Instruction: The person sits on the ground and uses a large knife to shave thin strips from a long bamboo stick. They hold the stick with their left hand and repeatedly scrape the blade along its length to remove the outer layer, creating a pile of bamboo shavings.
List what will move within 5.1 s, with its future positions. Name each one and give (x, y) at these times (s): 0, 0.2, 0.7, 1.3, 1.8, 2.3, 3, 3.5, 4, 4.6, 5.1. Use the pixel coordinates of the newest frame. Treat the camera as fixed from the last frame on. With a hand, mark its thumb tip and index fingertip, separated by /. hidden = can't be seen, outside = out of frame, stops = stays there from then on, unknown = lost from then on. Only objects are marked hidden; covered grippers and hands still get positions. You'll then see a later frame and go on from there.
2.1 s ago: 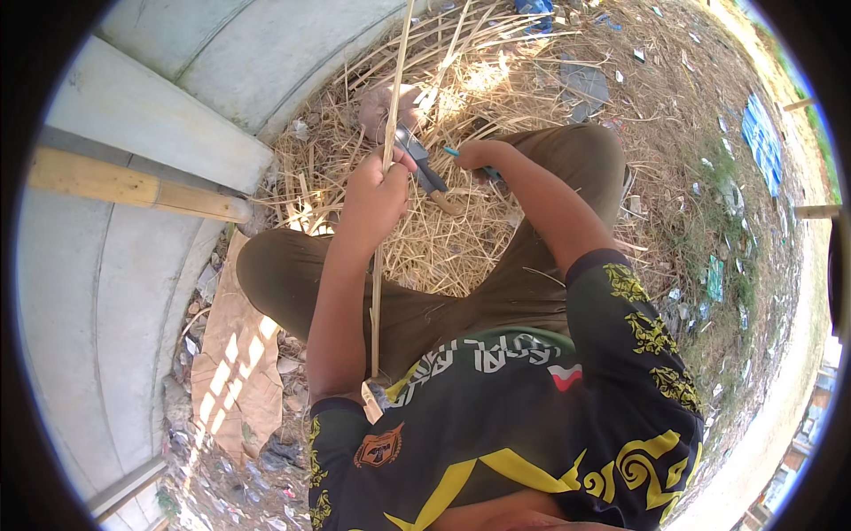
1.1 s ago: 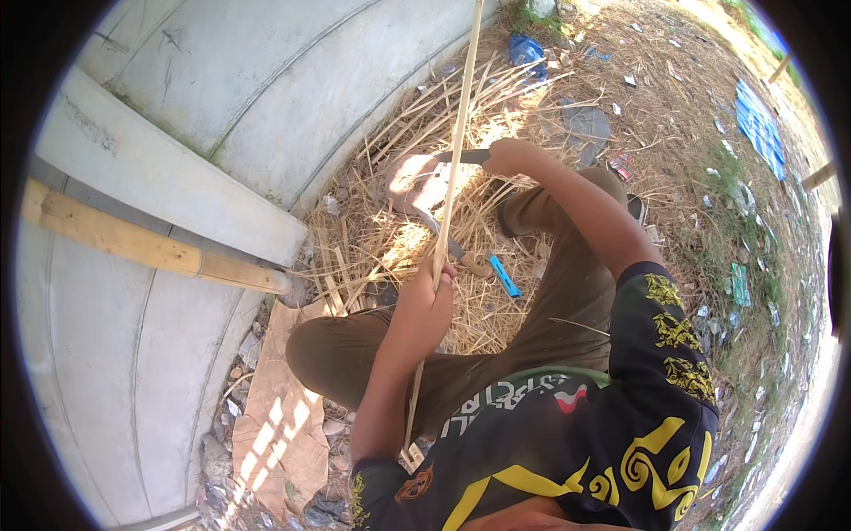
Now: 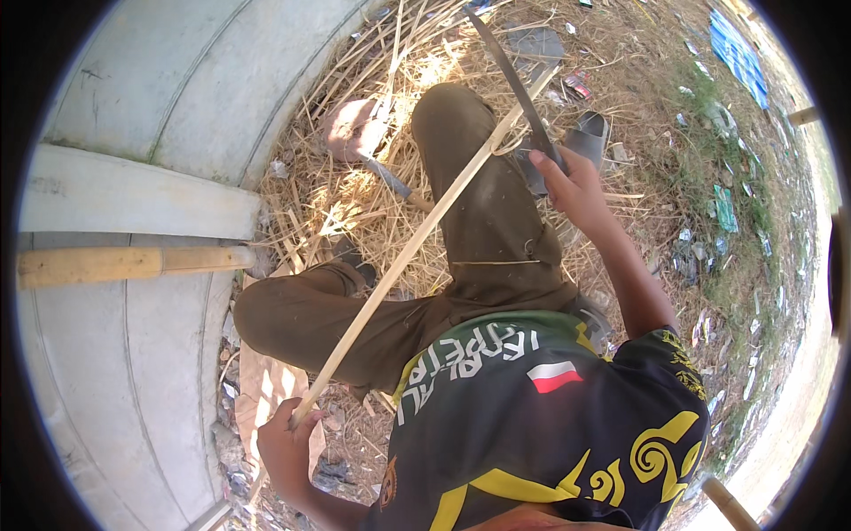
long bamboo strip: (396, 269) (386, 248) (400, 236) (397, 229) (401, 234) (404, 239) (398, 230) (404, 225) (409, 239) (413, 224) (420, 207)
large black knife: (521, 96) (499, 135) (481, 167) (494, 149) (489, 147) (459, 172) (437, 200) (467, 147) (452, 211) (551, 83) (640, 85)
left hand: (317, 411)/(298, 410) (300, 397)/(282, 415) (315, 370)/(304, 384) (314, 372)/(304, 391) (315, 385)/(308, 403) (322, 378)/(316, 397) (327, 368)/(316, 392) (327, 368)/(315, 395) (327, 370)/(315, 396) (326, 364)/(317, 391) (332, 369)/(322, 392)
right hand: (536, 153)/(546, 180) (523, 188)/(537, 211) (517, 212)/(536, 214) (529, 201)/(544, 206) (530, 207)/(546, 217) (508, 227)/(536, 227) (481, 228)/(508, 213) (505, 180)/(538, 171) (505, 217)/(536, 208) (549, 123)/(566, 146) (636, 101)/(623, 125)

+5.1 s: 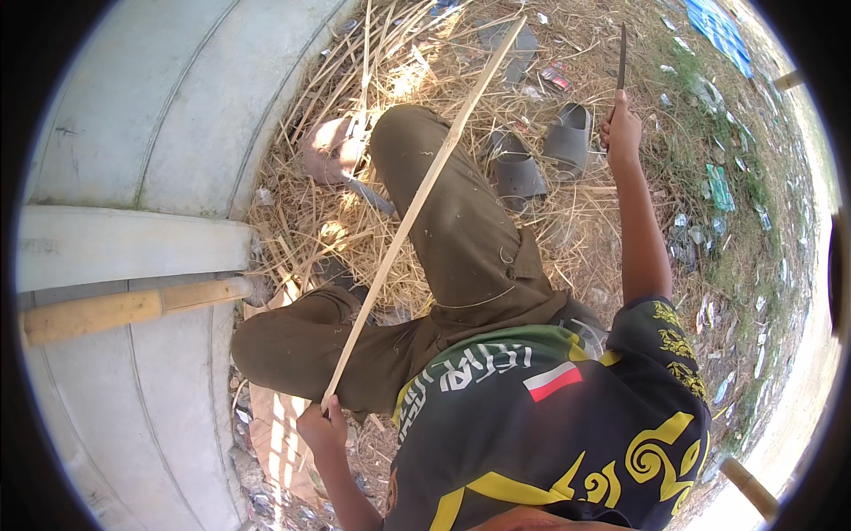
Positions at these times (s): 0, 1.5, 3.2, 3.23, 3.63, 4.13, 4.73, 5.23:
long bamboo strip: (406, 226) (342, 298) (266, 341) (269, 343) (288, 335) (292, 328) (298, 319) (348, 282)
large black knife: (621, 77) (340, 109) (392, 218) stops
blue utility knife: hidden (436, 222) (372, 106) (371, 98) (379, 71) (371, 71) (371, 77) (380, 66)
left hand: (334, 394)/(326, 416) (350, 386)/(348, 416) (269, 363)/(283, 392) (272, 361)/(283, 390) (289, 349)/(293, 380) (292, 339)/(293, 374) (298, 343)/(303, 377) (363, 382)/(355, 388)
right hand: (619, 93)/(607, 120) (352, 129)/(375, 141) (396, 109)/(408, 116) (395, 103)/(407, 109) (392, 76)/(401, 86) (386, 75)/(403, 84) (366, 90)/(393, 100) (352, 81)/(385, 79)

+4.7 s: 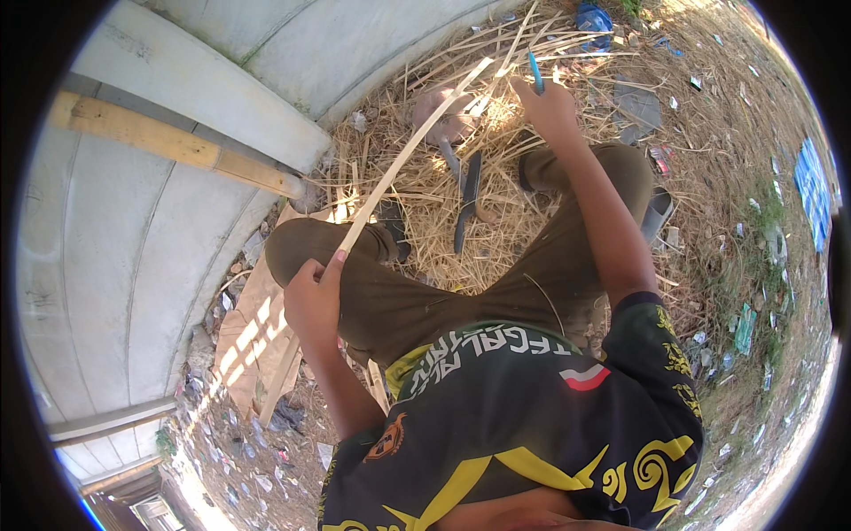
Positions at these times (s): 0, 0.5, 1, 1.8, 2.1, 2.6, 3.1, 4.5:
long bamboo strip: (352, 236) (425, 226) (436, 197) (411, 160) (408, 162) (408, 164) (401, 163) (432, 153)
blue utility knife: (537, 76) (565, 75) (492, 70) (416, 64) (407, 68) (410, 62) (408, 89) (492, 10)
left hand: (340, 256)/(326, 289) (382, 320)/(368, 323) (462, 136)/(465, 140) (415, 107)/(428, 112) (412, 107)/(423, 112) (415, 110)/(424, 115) (402, 108)/(420, 118) (433, 163)/(439, 179)
right hand: (515, 82)/(530, 103) (514, 68)/(541, 82) (472, 90)/(489, 109) (432, 76)/(435, 83) (426, 79)/(430, 83) (430, 72)/(437, 83) (431, 92)/(437, 89) (491, 20)/(501, 23)

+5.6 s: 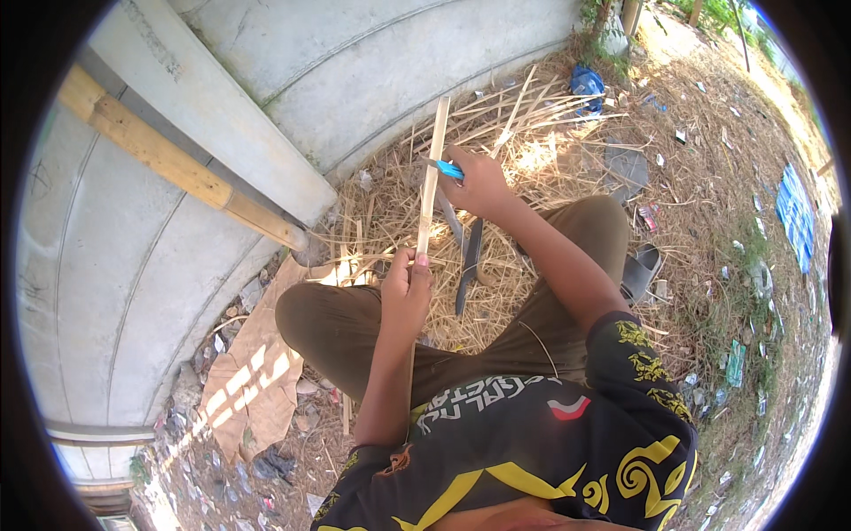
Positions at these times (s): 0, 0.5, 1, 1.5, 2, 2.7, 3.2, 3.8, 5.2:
long bamboo strip: (422, 255) (419, 254) (452, 264) (424, 274) (446, 259) (430, 251) (462, 272) (410, 256) (422, 261)
blue utility knife: (451, 171) (446, 186) (505, 107) (472, 139) (464, 147) (455, 179) (585, 97) (424, 196) (439, 150)
left hand: (422, 258)/(426, 266) (418, 251)/(430, 264) (452, 283)/(458, 302) (420, 272)/(433, 295) (442, 268)/(455, 296) (427, 252)/(441, 279) (464, 288)/(475, 303) (411, 253)/(417, 262) (432, 265)/(433, 276)
right hand: (443, 171)/(450, 164) (446, 165)/(465, 180) (528, 93)/(531, 108) (460, 139)/(460, 132) (466, 134)/(474, 136) (454, 155)/(461, 161) (561, 94)/(564, 102) (430, 190)/(435, 185) (457, 143)/(462, 146)

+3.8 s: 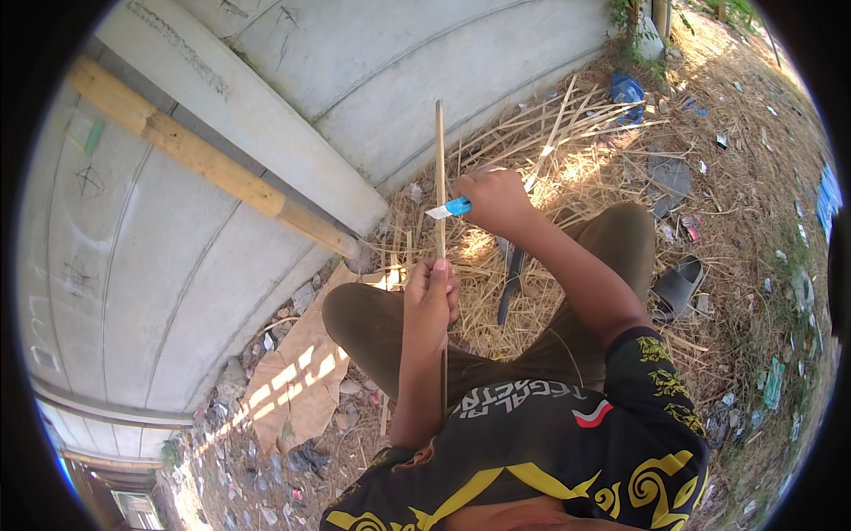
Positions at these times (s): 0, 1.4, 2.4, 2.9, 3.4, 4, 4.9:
long bamboo strip: (441, 263) (452, 267) (453, 267) (490, 347) (427, 279) (503, 320) (439, 267)
blue utility knife: (459, 207) (470, 164) (467, 182) (586, 103) (441, 226) (592, 104) (451, 213)
left hand: (442, 259)/(448, 269) (461, 271)/(464, 281) (453, 269)/(465, 292) (473, 349)/(477, 370) (422, 277)/(445, 296) (492, 324)/(495, 337) (446, 269)/(445, 272)
right hand: (464, 201)/(468, 197) (487, 156)/(492, 159) (479, 166)/(484, 165) (566, 114)/(569, 122) (453, 216)/(457, 213) (581, 117)/(582, 125) (466, 193)/(470, 197)

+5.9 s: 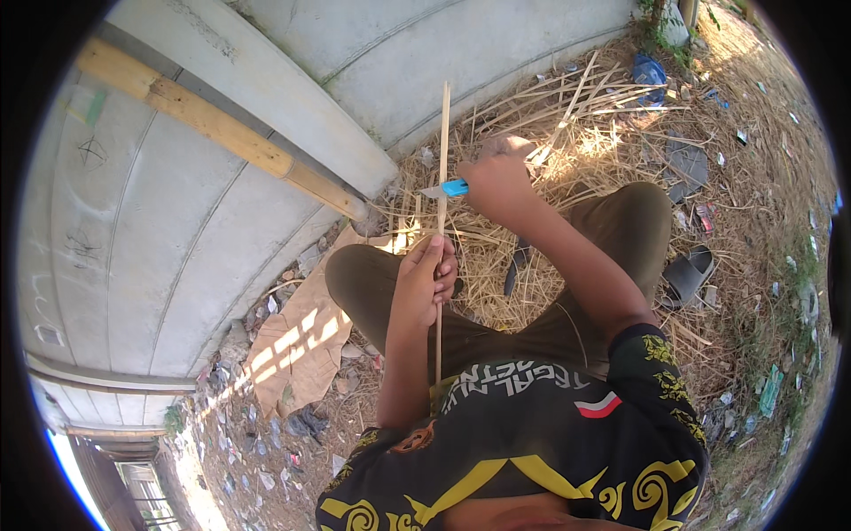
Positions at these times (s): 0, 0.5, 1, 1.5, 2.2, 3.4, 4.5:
long bamboo strip: (440, 242) (503, 253) (464, 210) (506, 250) (466, 219) (477, 257) (407, 244)
blue utility knife: (455, 187) (551, 83) (489, 164) (615, 74) (490, 176) (514, 145) (499, 179)
left hand: (437, 237)/(451, 251) (499, 254)/(498, 266) (471, 216)/(472, 229) (508, 267)/(503, 279) (470, 226)/(475, 244) (490, 265)/(490, 281) (414, 216)/(419, 193)
right hand: (472, 182)/(476, 180) (548, 99)/(549, 107) (494, 156)/(499, 154) (600, 75)/(603, 87) (482, 167)/(491, 166) (503, 157)/(521, 165) (461, 153)/(468, 167)

